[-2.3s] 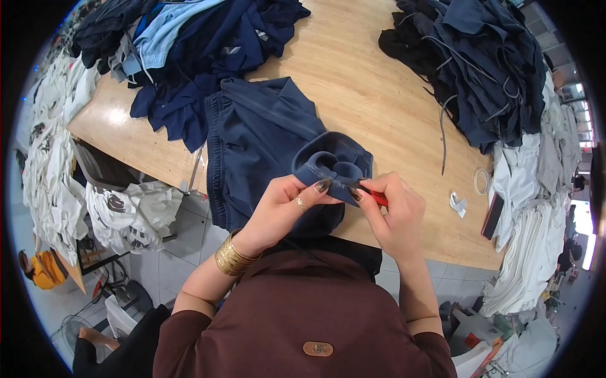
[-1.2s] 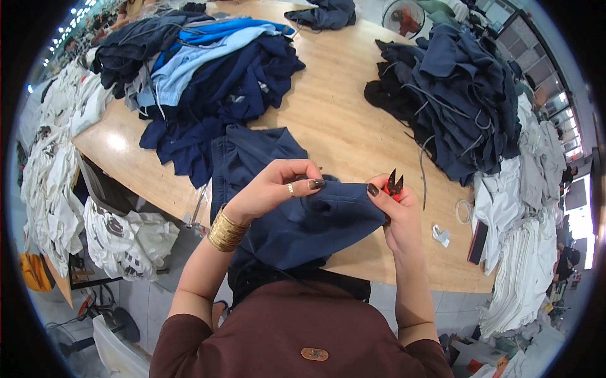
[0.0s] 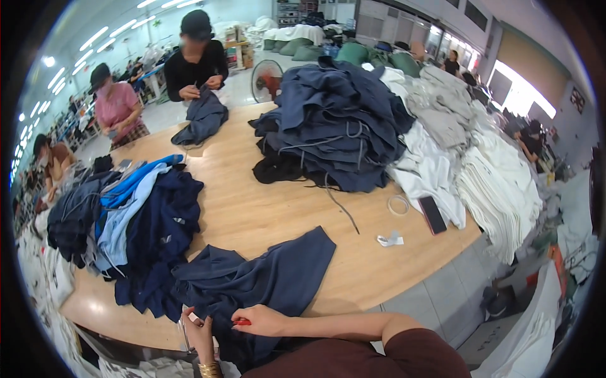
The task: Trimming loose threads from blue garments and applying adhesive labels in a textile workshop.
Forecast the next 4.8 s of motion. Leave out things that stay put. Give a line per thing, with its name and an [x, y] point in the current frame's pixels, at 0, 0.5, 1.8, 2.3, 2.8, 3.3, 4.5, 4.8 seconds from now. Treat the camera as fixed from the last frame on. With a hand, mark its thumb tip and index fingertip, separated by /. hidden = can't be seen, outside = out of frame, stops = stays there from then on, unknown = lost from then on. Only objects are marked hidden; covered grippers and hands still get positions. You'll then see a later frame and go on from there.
slate blue shorts: [256, 288] [273, 281] [255, 294] [243, 249] [205, 233] [209, 263] [224, 283] [225, 283]
red thread snips: [242, 322] [249, 292] [274, 275] [295, 162] [287, 211] [261, 280] [315, 218] [308, 231]
left hand: [208, 319]/[195, 310] [227, 304]/[225, 291] [224, 278]/[226, 273] [157, 269]/[162, 254] [149, 282]/[153, 263] [263, 314]/[236, 279] [171, 305]/[151, 291] [170, 310]/[153, 300]
right hand: [237, 329]/[233, 319] [247, 299]/[237, 295] [267, 288]/[260, 273] [301, 167]/[293, 161] [291, 218]/[284, 207] [264, 282]/[254, 273] [300, 215]/[296, 201] [293, 224]/[288, 212]

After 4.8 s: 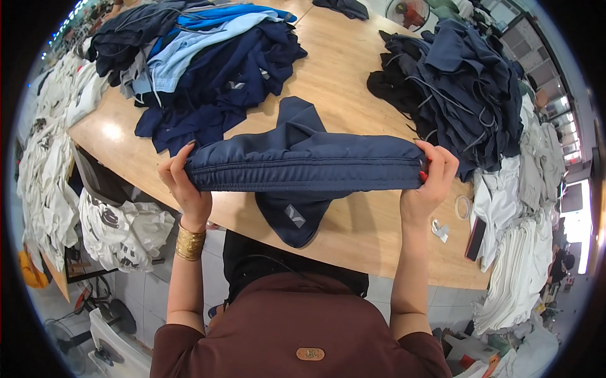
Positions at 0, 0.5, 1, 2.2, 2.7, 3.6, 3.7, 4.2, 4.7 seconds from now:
slate blue shorts: [301, 168] [301, 168] [285, 175] [290, 173] [285, 171] [284, 170] [287, 167] [317, 181] [342, 193]
red thread snips: [423, 175] [409, 181] [365, 173] [388, 198] [391, 213] [386, 208] [396, 211] [407, 179] [448, 175]
left hand: [201, 164]/[188, 143] [205, 163]/[196, 142] [314, 233]/[345, 242] [276, 184]/[306, 184] [302, 196]/[314, 193] [302, 191]/[313, 185] [304, 188]/[315, 182] [337, 182]/[341, 151] [321, 150]/[313, 167]
right hand: [411, 156]/[420, 143] [392, 161]/[404, 146] [342, 168]/[347, 148] [368, 190]/[375, 169] [355, 209]/[362, 196] [368, 212]/[373, 196] [361, 219]/[372, 190] [375, 181]/[379, 192] [419, 161]/[429, 188]

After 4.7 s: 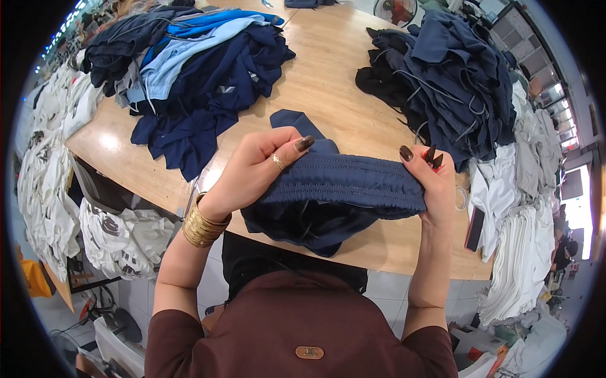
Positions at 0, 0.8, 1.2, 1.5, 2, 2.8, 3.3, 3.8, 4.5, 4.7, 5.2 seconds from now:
slate blue shorts: [327, 184] [307, 181] [302, 178] stops
red thread snips: [433, 160] [381, 178] [351, 199] [350, 200] [349, 201] [356, 201] [352, 200] [352, 199] [352, 183] [364, 196] [357, 200]
left hand: [303, 144]/[298, 161] [299, 169]/[307, 183] [296, 173]/[302, 179] [299, 176]/[305, 180] [297, 175]/[304, 182] [296, 175]/[302, 185] [298, 177]/[303, 186] [298, 176]/[304, 183] [300, 174]/[304, 188] [303, 177]/[308, 189] [306, 185]/[311, 191]
right hand: [403, 148]/[414, 175] [359, 186]/[371, 164] [340, 201]/[343, 179] [338, 202]/[342, 179] [337, 203]/[341, 182] [339, 204]/[343, 186] [339, 203]/[342, 185] [340, 204]/[343, 186] [341, 191]/[345, 175] [343, 196]/[356, 178] [344, 206]/[353, 193]

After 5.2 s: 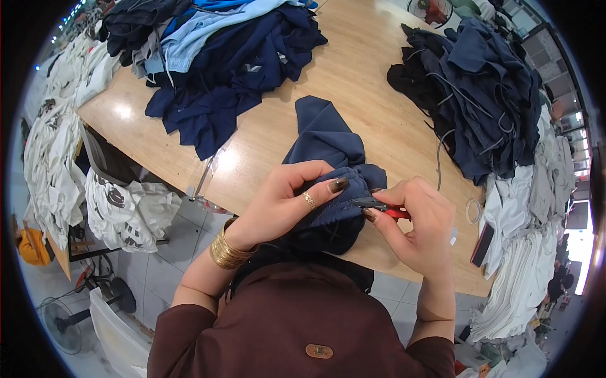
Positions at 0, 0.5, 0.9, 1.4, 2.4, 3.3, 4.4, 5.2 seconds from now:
red thread snips: [386, 208] [395, 205] [383, 210] [382, 211] [381, 210] [391, 203] [388, 209] [398, 198]
left hand: [336, 184]/[339, 191] [339, 180]/[337, 192] [341, 177]/[337, 193] [343, 181]/[334, 194] [345, 182]/[333, 196] [344, 183]/[339, 189] [348, 194]/[347, 192] [344, 190]/[341, 185]

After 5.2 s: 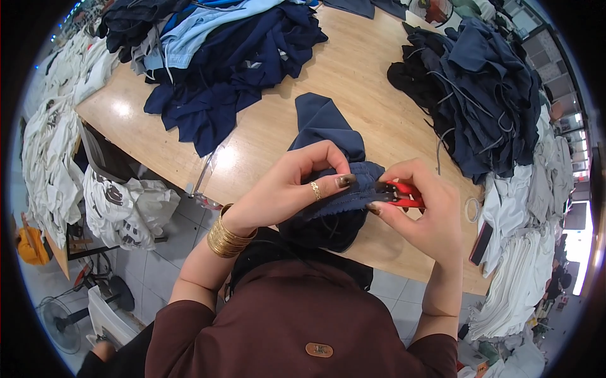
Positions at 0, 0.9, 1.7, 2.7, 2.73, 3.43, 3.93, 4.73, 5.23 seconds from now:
red thread snips: [400, 195] [385, 190] [403, 199] [384, 212] [384, 212] [412, 187] [389, 209] [397, 207] [407, 202]
left hand: [346, 186]/[343, 181] [340, 170]/[340, 164] [341, 199]/[347, 198] [345, 201]/[348, 204] [345, 201]/[348, 204] [346, 199]/[351, 204] [345, 193]/[352, 199] [340, 190]/[347, 195] [332, 202]/[336, 196]
right hand: [377, 205]/[390, 187] [368, 193]/[369, 186] [380, 208]/[389, 190] [372, 218]/[389, 205] [372, 217]/[389, 205] [400, 190]/[400, 171] [374, 216]/[387, 199] [378, 214]/[389, 199] [381, 208]/[384, 203]

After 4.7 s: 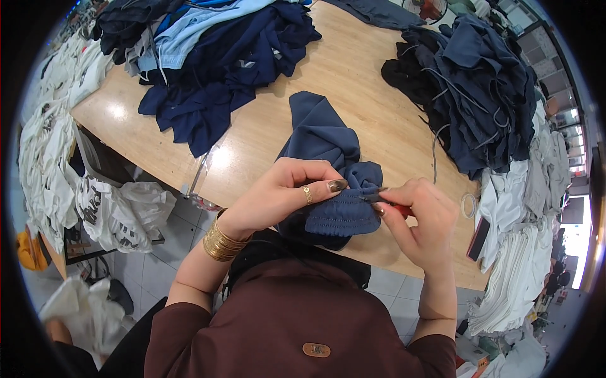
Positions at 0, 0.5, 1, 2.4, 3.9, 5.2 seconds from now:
red thread snips: [392, 204] [403, 198] [409, 218] [388, 205] [402, 205] [409, 199]
left hand: [335, 188]/[342, 193] [327, 200]/[331, 193] [345, 224]/[349, 204] [340, 203]/[350, 198] [334, 219]/[351, 195] [331, 220]/[346, 197]
right hand: [373, 211]/[384, 196] [376, 205]/[380, 200] [372, 209]/[380, 191] [370, 207]/[388, 195] [372, 206]/[382, 190] [381, 200]/[396, 184]

